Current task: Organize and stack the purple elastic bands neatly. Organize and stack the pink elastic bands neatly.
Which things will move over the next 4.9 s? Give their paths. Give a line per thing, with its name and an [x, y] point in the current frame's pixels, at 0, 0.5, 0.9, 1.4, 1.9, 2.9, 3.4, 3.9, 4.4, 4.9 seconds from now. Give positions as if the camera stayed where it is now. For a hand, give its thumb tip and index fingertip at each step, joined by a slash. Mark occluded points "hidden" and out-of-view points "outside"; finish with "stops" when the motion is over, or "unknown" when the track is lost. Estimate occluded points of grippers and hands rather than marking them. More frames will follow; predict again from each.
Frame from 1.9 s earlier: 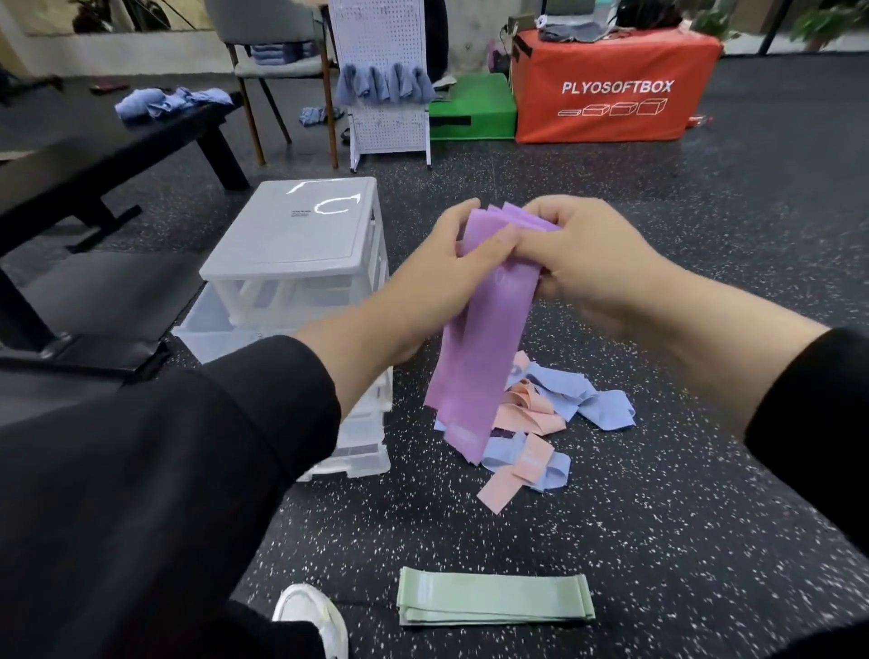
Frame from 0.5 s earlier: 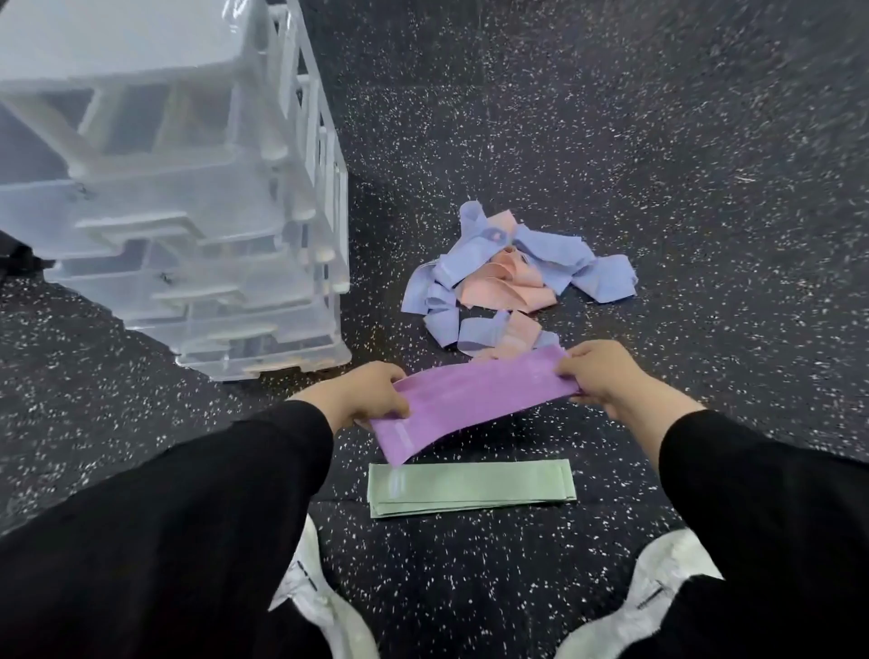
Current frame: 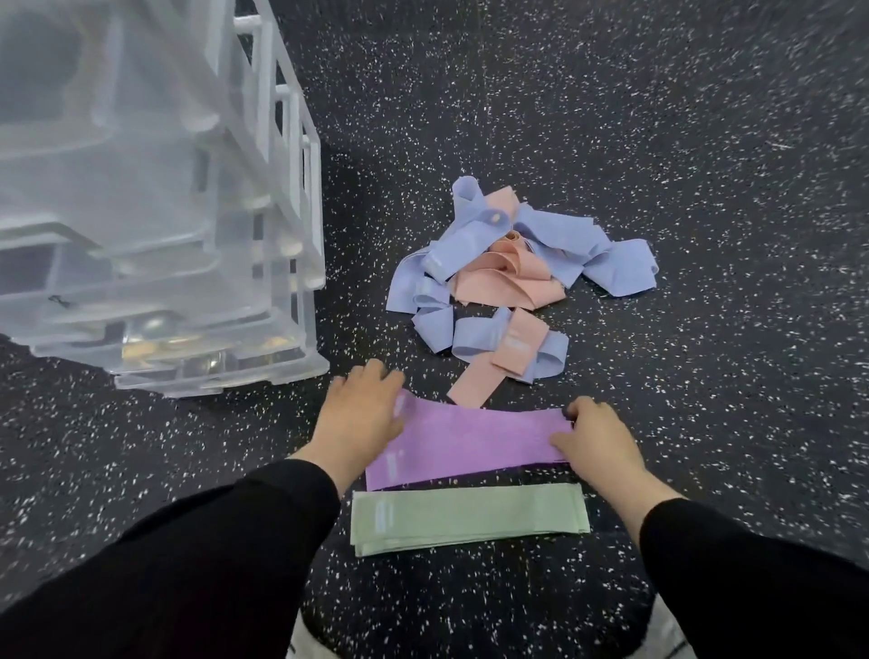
stack of purple elastic bands: [472, 442] [450, 441] [457, 431] [448, 435] [447, 434] [471, 432] [466, 425] [465, 439] [474, 436] [474, 436]
left hand: [394, 415]/[391, 392] [397, 442]/[388, 418] [396, 411]/[396, 410] [400, 435]/[369, 420] [387, 436]/[382, 437] [444, 437]/[437, 381] [414, 426]/[411, 423] [393, 437]/[392, 430] [428, 373]/[426, 375] [464, 371]/[463, 377]
right hand: [561, 437]/[571, 418] [528, 433]/[514, 409] [517, 429]/[511, 407] [501, 442]/[503, 417] [506, 441]/[507, 421] [506, 431]/[514, 423] [514, 425]/[506, 414] [536, 431]/[532, 412] [514, 376]/[521, 352] [511, 324]/[521, 348]

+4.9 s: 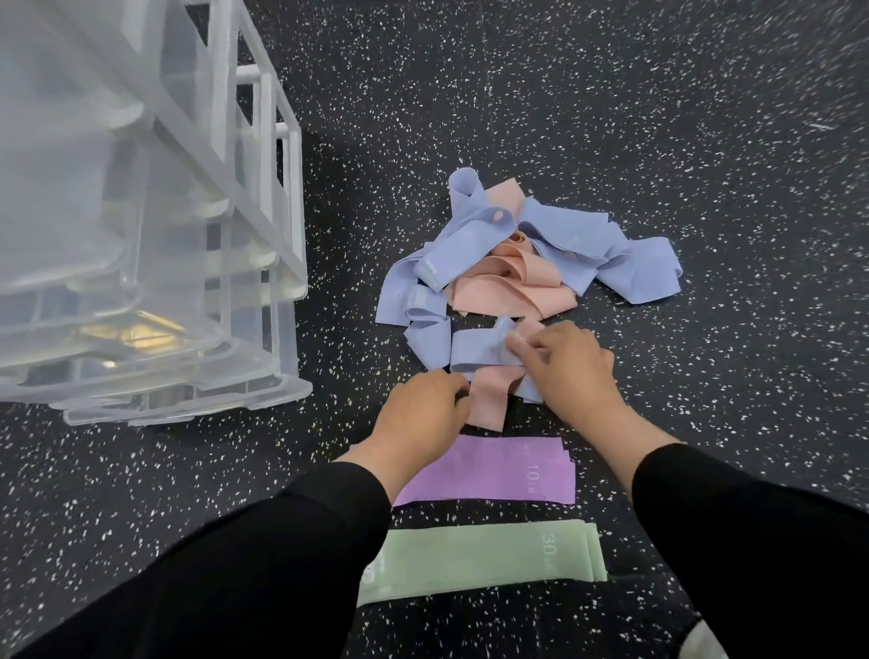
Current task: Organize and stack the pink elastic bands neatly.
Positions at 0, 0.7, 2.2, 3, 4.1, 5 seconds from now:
pink elastic band: [500, 378] [495, 293] [470, 280] [500, 283] [411, 292] [374, 361]
pink elastic band: [511, 284] hidden [556, 264] [579, 270] [499, 322] [431, 319]
left hand: [463, 395]/[462, 399] [483, 233]/[508, 221] [441, 255]/[457, 270] [470, 230]/[496, 259] [389, 277]/[456, 269] [338, 271]/[385, 323]
right hand: [516, 341]/[528, 367] [488, 247]/[463, 251] [590, 234]/[588, 257] [613, 227]/[606, 225] [525, 213]/[479, 236] [449, 253]/[464, 298]

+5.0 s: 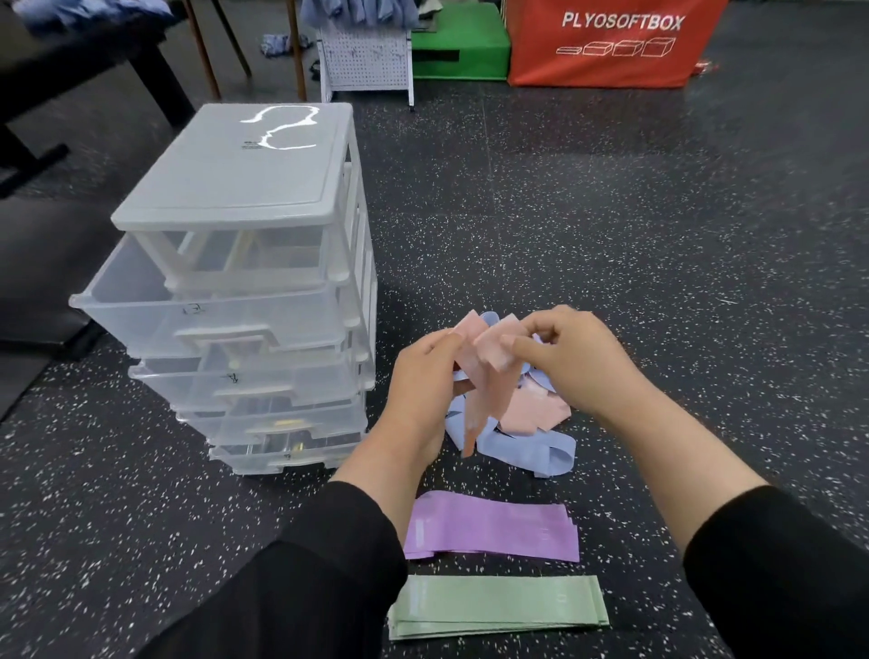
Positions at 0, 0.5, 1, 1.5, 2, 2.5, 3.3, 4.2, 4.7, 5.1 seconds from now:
pink elastic band: [475, 380] [489, 413] [483, 387] [480, 380] [474, 402] [472, 399] [483, 357] [478, 355] [490, 319] [489, 349]
pink elastic band: [500, 364] [511, 380] hidden hidden hidden hidden hidden hidden hidden hidden
pink elastic band: [532, 409] [532, 409] [532, 409] [532, 409] [509, 393] [500, 385] [514, 331] [497, 321] [510, 304] hidden
left hand: [460, 345]/[484, 362] [489, 326]/[511, 337] [478, 324]/[492, 337] [475, 351]/[485, 366] [470, 380]/[469, 399] [470, 374]/[467, 395] [475, 333]/[489, 343] [482, 304]/[492, 320] [493, 282]/[505, 286] [479, 300]/[496, 306]
right hand: [508, 339]/[513, 357] [503, 334]/[498, 342] [556, 312]/[548, 318] [557, 407]/[549, 399] [511, 394]/[497, 380] [504, 383]/[496, 386] [505, 316]/[498, 303] [498, 324]/[492, 317] [515, 307]/[512, 310] [550, 354]/[544, 358]

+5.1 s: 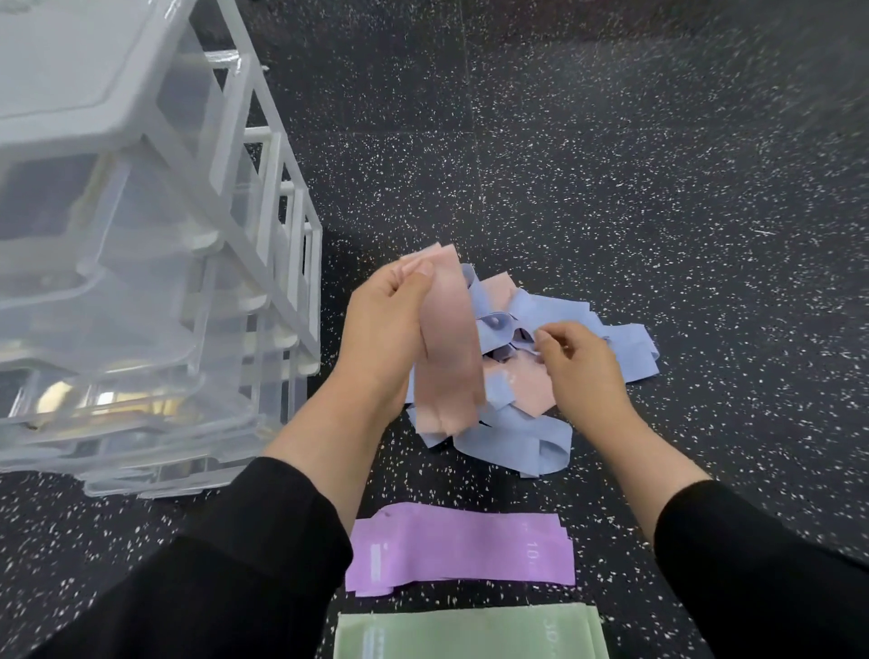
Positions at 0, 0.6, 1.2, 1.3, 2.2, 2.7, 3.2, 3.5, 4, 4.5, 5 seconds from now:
pink elastic band: [447, 342] [448, 369] [452, 372] [453, 372] [452, 381] [437, 412] [448, 405] [418, 372] [471, 412] [439, 383] [457, 380]
pink elastic band: [528, 383] [525, 380] [527, 373] [534, 362] [539, 348] [481, 396] [475, 401] [471, 375] [511, 427] hidden hidden
pink elastic band: [498, 289] [498, 289] [498, 289] [498, 289] [498, 289] [498, 289] [498, 289] [498, 289] [498, 289] [498, 289] [513, 377]
left hand: [430, 266]/[455, 276] [440, 323]/[451, 330] [444, 331]/[458, 337] [442, 330]/[456, 340] [428, 332]/[448, 334] [402, 340]/[437, 332] [409, 339]/[446, 340] [388, 311]/[426, 327] [438, 315]/[485, 319] [427, 321]/[443, 328] [452, 340]/[464, 346]
right hand: [540, 332]/[532, 337] [537, 412]/[538, 396] [538, 381]/[547, 386] [551, 366]/[554, 370] [536, 320]/[514, 282] [473, 343]/[457, 342] [465, 351]/[455, 357] [489, 314]/[475, 316] [472, 311]/[466, 307] [568, 319]/[558, 336] [525, 403]/[508, 395]

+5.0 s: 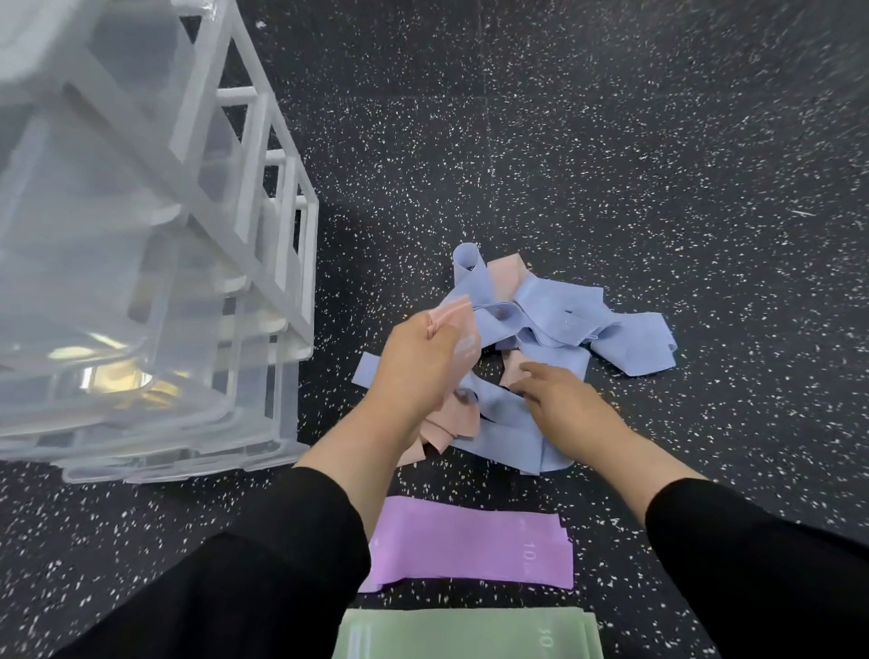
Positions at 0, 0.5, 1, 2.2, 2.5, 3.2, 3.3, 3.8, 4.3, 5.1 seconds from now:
pink elastic band: [516, 367] [541, 330] [594, 290] hidden hidden hidden hidden hidden hidden hidden
left hand: [447, 330]/[462, 336] [447, 334]/[462, 338] [434, 283]/[448, 295] unknown
right hand: [528, 396]/[510, 387] [559, 343]/[554, 335] [664, 243]/[657, 183] unknown

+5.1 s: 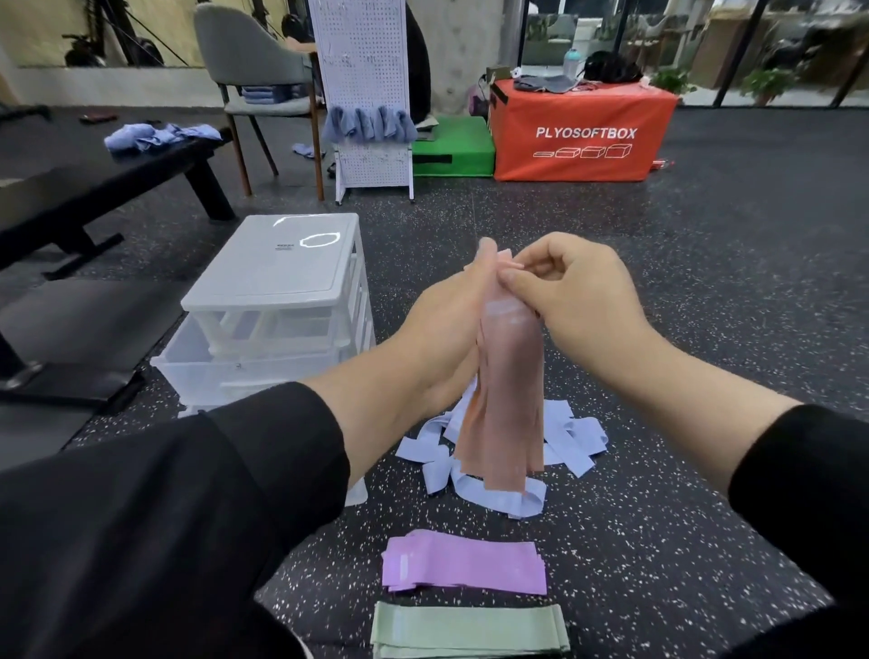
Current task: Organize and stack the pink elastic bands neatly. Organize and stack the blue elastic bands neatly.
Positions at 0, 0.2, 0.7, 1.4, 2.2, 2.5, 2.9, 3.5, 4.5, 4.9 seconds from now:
pink elastic band: [504, 378] [500, 373] [493, 333] [605, 427] [614, 573] [597, 593] [595, 583] stops
blue elastic band: [500, 497] [500, 497] [500, 497] [500, 497] [500, 497] [500, 497] [500, 497] [497, 481] [505, 457] [507, 435]
left hand: [492, 253]/[514, 270] [488, 283]/[510, 276] [474, 242]/[490, 241] [589, 355]/[582, 374] [612, 461]/[602, 465] [566, 474]/[549, 465] [516, 487]/[506, 482] [484, 490]/[476, 497] [489, 423]/[489, 417] [501, 415]/[501, 422]
right hand: [504, 270]/[513, 274] [498, 269]/[510, 260] [478, 350]/[482, 335] [598, 426]/[594, 426] [620, 550]/[620, 553] [607, 534]/[607, 525] [548, 488]/[543, 476] [528, 494]/[528, 488] [563, 450]/[573, 443] [580, 465]/[583, 472]

